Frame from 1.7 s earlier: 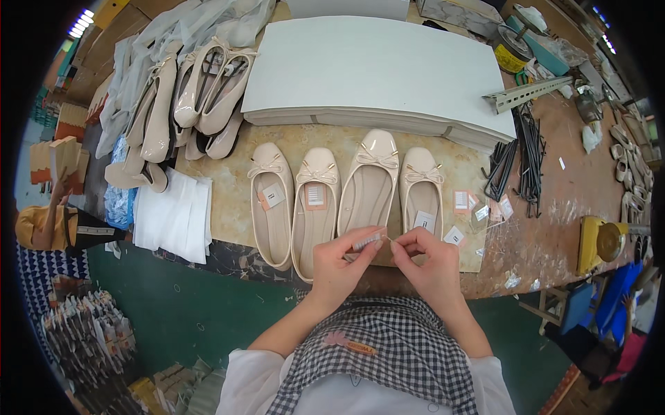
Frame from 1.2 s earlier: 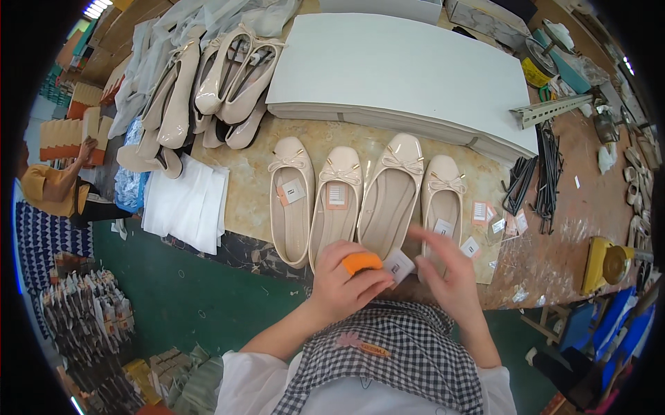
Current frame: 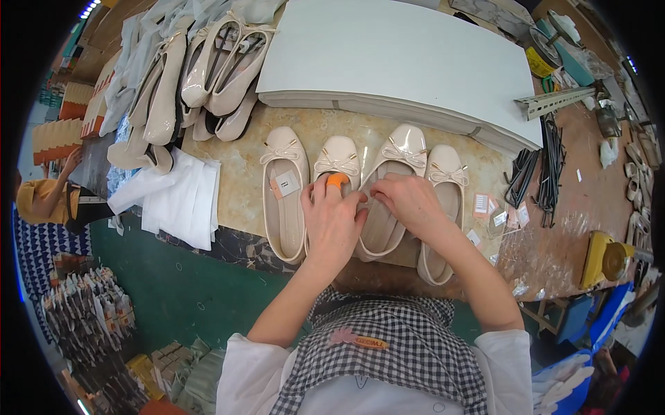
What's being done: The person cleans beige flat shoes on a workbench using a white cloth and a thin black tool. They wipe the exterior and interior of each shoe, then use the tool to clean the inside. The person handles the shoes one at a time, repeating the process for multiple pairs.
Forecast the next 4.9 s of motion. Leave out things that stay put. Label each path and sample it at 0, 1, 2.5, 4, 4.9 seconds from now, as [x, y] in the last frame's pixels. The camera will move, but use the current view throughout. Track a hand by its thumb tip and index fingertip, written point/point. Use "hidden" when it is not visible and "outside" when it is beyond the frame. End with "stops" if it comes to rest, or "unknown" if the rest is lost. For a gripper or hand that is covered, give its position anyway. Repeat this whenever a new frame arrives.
white tissue paper sheet: [400, 56] [400, 56] [400, 56] [458, 84] [436, 207]
left hand: [362, 211]/[362, 199] [362, 208]/[361, 200] [380, 217]/[381, 212] [453, 132]/[449, 119] [442, 286]/[434, 251]
right hand: [380, 196]/[380, 192] [378, 201]/[378, 199] [394, 211]/[395, 209] [497, 229]/[508, 191] [444, 206]/[446, 186]

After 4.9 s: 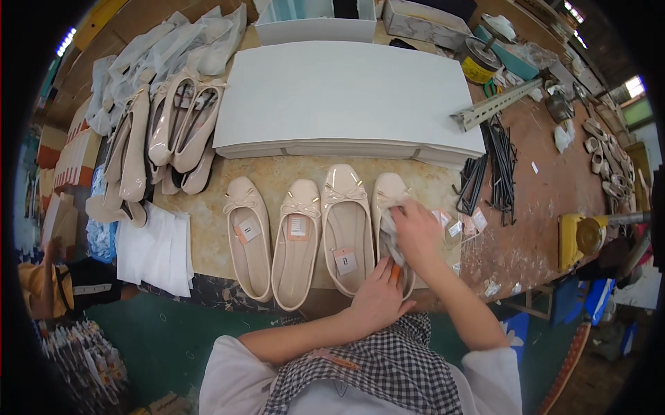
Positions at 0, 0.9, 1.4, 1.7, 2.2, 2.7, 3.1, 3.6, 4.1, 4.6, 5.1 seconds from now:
beige flat shoe with bow: [347, 229] [347, 229] [347, 229] [347, 229] [342, 217] [356, 209] [383, 247] [368, 244] [352, 241] stops
white tissue paper sheet: [391, 230] [393, 214] stops
white tissue paper sheet: [348, 93] [345, 97] [424, 233] [330, 231] [336, 202] [351, 199] hidden hidden hidden [352, 223] [352, 223]
white tissue paper sheet: hidden hidden [338, 94] [338, 94] [338, 94] [338, 94] [329, 96] [358, 212] [328, 208] [296, 239] [286, 227]
left hand: [410, 301]/[396, 271] [351, 113]/[357, 86] [408, 339]/[403, 324] [336, 234]/[322, 205] [381, 291]/[371, 271] [385, 244]/[365, 238] [337, 96]/[322, 69] [356, 280]/[356, 265] [300, 249]/[299, 221] [361, 302]/[329, 270] [325, 97]/[311, 69]
right hand: [399, 228]/[397, 209] [426, 236]/[444, 200] [429, 234]/[412, 216] [372, 259]/[376, 204] [342, 209]/[336, 189] [358, 187]/[355, 157] [389, 217]/[379, 186] [370, 219]/[355, 213] [328, 240]/[326, 215] [298, 250]/[290, 223] [336, 233]/[327, 209]

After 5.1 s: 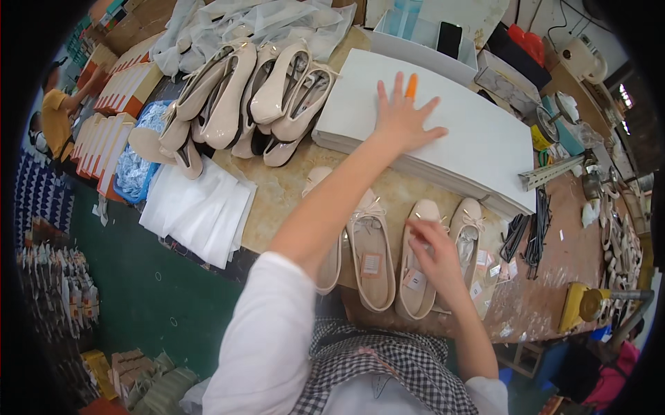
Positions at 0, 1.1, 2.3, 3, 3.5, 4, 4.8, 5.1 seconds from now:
beige flat shoe with bow: [324, 244] [325, 215] [489, 269] [424, 207] [423, 208] [296, 226] [284, 231] [284, 231]
beige flat shoe with bow: [371, 250] [371, 250] [371, 250] [371, 250] [371, 250] [371, 250] [380, 229] [391, 210]
white tissue paper sheet: [367, 225] [367, 225] [367, 225] [367, 225] [367, 225] [367, 225] [379, 202] [392, 180]
white tissue paper sheet: [426, 116] [332, 237] [487, 252] [428, 181] [424, 189] [307, 202] [293, 214] [293, 214]
thin black plastic stick: hidden hidden hidden [535, 236] [471, 211] [306, 234] [280, 240] [280, 240]
thin black plastic stick: hidden hidden hidden hidden hidden hidden [534, 256] [513, 223]
left hand: [437, 125]/[431, 96] [355, 290]/[340, 256] [460, 300]/[463, 288] [384, 216]/[416, 225] [401, 243]/[405, 215] [283, 238]/[279, 232] [340, 236]/[379, 237] [345, 221]/[380, 218]
right hand: [413, 246]/[412, 222] [338, 231]/[334, 212] [501, 242]/[534, 212] [521, 247]/[525, 243] [456, 241]/[457, 216] [526, 237]/[525, 235] [535, 262]/[538, 261] [508, 247]/[515, 237]

